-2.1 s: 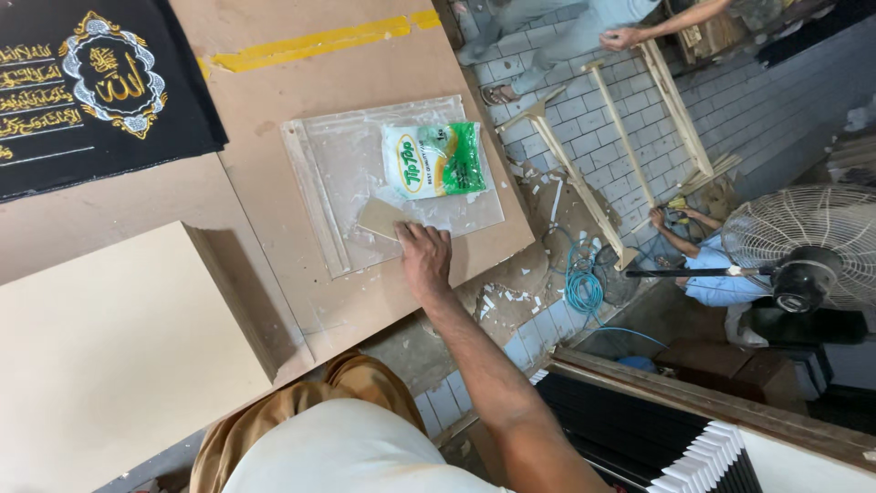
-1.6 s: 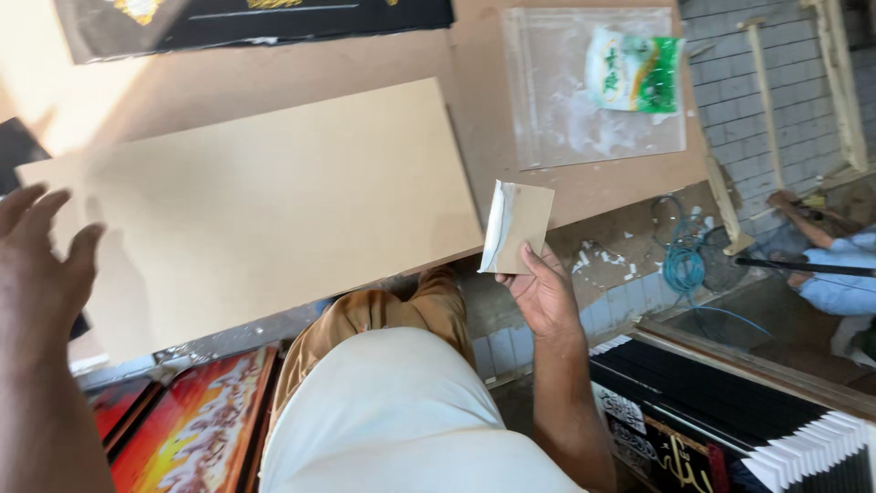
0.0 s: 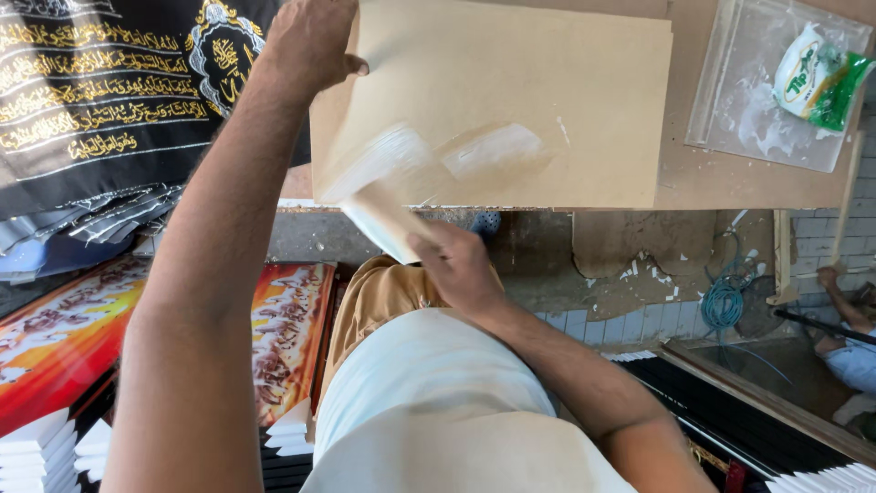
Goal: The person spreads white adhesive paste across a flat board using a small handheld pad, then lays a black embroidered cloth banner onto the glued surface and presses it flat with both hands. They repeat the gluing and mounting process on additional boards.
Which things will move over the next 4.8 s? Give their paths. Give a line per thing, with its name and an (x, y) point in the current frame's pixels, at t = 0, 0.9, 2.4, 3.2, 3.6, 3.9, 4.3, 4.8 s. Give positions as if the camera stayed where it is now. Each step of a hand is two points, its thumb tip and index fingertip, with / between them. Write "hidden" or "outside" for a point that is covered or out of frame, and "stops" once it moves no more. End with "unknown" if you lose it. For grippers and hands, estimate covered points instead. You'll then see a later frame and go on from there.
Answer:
small tan spreader card: (387, 223) (638, 210) (614, 250) (667, 175) (659, 166) (618, 182) (675, 167) (654, 110)
rectangular tan board: (495, 107) (516, 88) (528, 95) (416, 127) (410, 124) (413, 126) (421, 122) (455, 120)
left hand: (375, 69)/(350, 5) (513, 198)/(504, 122) (516, 165)/(528, 132) (369, 226)/(352, 158) (370, 226)/(335, 156) (369, 225)/(334, 147) (371, 224)/(327, 144) (318, 126)/(304, 117)
right hand: (412, 242)/(406, 228) (641, 244)/(649, 230) (623, 273)/(617, 259) (685, 194)/(675, 184) (681, 182)/(669, 171) (622, 217)/(622, 192) (668, 190)/(665, 185) (652, 126)/(650, 130)

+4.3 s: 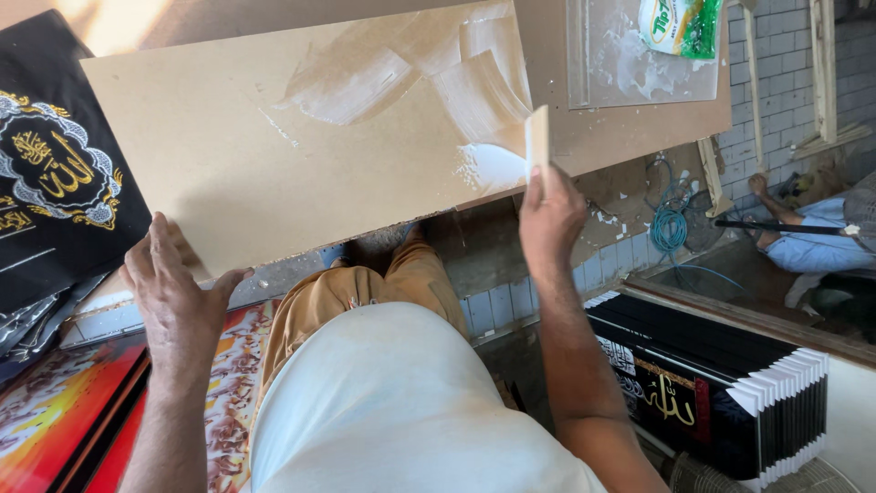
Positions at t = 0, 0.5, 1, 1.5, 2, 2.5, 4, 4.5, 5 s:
small tan spreader card: (538, 145) (497, 97) (363, 121) (182, 258) (179, 257) (188, 297) (686, 183) (736, 172) (669, 184)
left hand: (248, 279)/(156, 217) (143, 198)/(124, 192) (147, 192)/(137, 189) stops
right hand: (537, 170)/(534, 165) (499, 113)/(500, 116) (389, 156)/(383, 141) (227, 269)/(212, 259) (228, 277)/(209, 263) (230, 286)/(224, 280) (690, 217)/(677, 221) (739, 201)/(724, 209) (678, 207)/(664, 196)

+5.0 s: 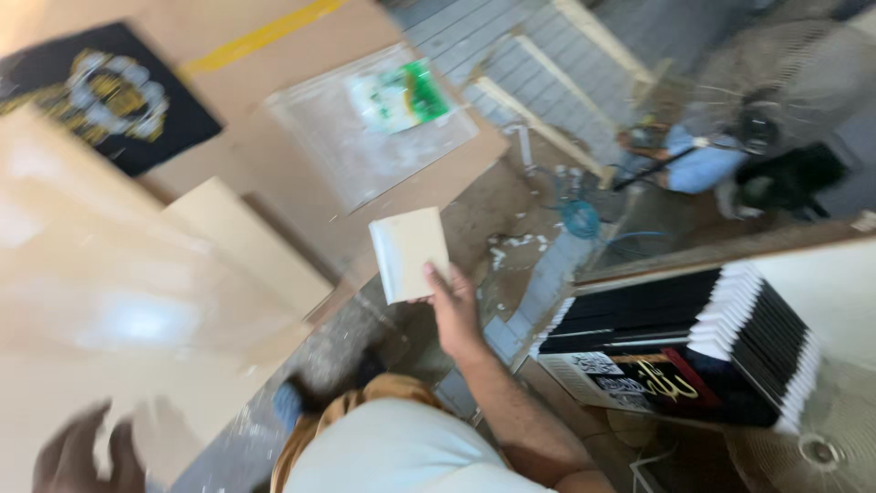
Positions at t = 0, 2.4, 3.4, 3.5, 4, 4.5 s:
small tan spreader card: (411, 255) (369, 324) (360, 306) (368, 309) (282, 297) (288, 283)
rectangular tan board: hidden (130, 344) (162, 315) (172, 319) (99, 378) (98, 385)
right hand: (427, 270)/(418, 264) (392, 333)/(383, 321) (382, 306)/(373, 294) (387, 309)/(379, 298) (306, 295)/(299, 279) (312, 282)/(306, 274)

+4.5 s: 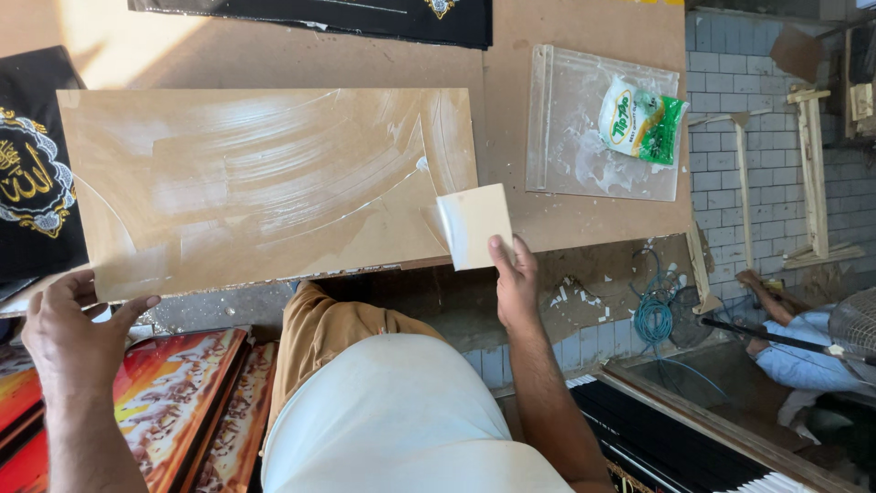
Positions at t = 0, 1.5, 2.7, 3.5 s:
small tan spreader card: (476, 226) (357, 227) (532, 222) (532, 222)
rectangular tan board: (274, 188) (281, 183) (286, 171) (286, 171)
black embroidered cloth banner: (27, 171) (27, 171) (27, 171) outside
left hand: (150, 304)/(92, 292) (151, 305)/(109, 290) (102, 254)/(73, 233) outside
right hand: (496, 240)/(489, 227) (380, 252)/(372, 247) (526, 264)/(514, 268) (335, 209)/(337, 196)

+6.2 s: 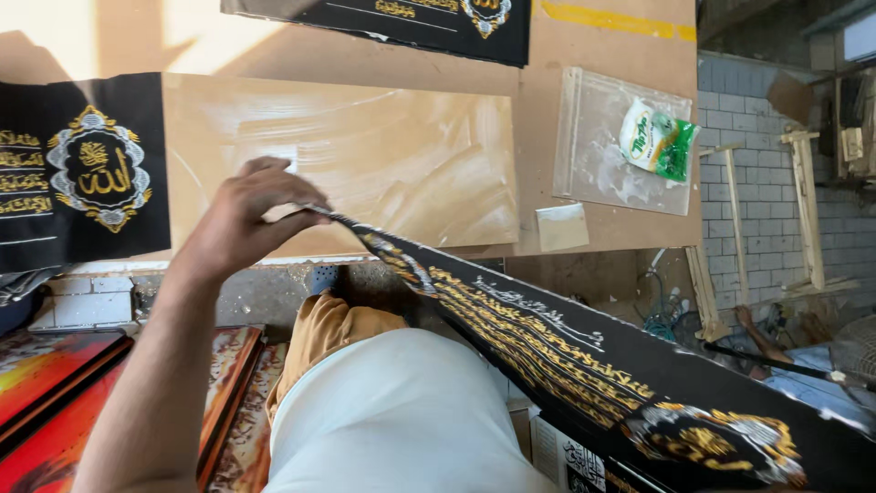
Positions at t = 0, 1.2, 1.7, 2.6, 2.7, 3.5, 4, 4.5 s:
black embroidered cloth banner: (561, 353) (352, 195) (355, 181) (351, 181) (351, 179) (348, 178) (344, 183) (344, 187)
left hand: (318, 223)/(321, 207) (134, 108)/(136, 114) (167, 76)/(156, 73) (168, 68)/(163, 75) (168, 66)/(161, 74) (153, 144)/(156, 162) (165, 273)/(157, 278) (156, 276)/(150, 282)

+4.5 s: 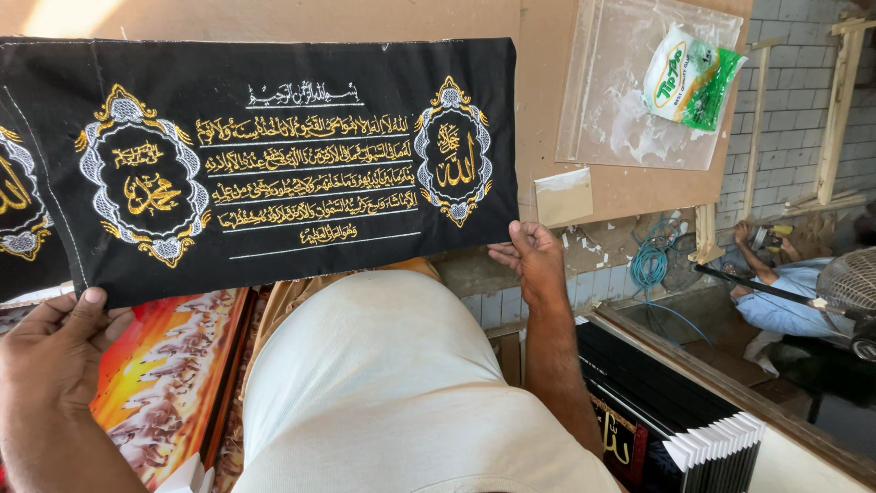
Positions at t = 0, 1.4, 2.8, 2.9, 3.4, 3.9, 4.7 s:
left hand: (96, 298)/(91, 302) (4, 114)/(37, 153) outside/(1, 60) outside/(3, 59) outside (292, 155)/(224, 73) (51, 188)/(70, 217)
right hand: (514, 223)/(513, 230) (512, 104)/(498, 114) (401, 78)/(427, 27) (274, 149)/(295, 56) (453, 116)/(516, 61) (447, 112)/(508, 59) (452, 108)/(507, 57)

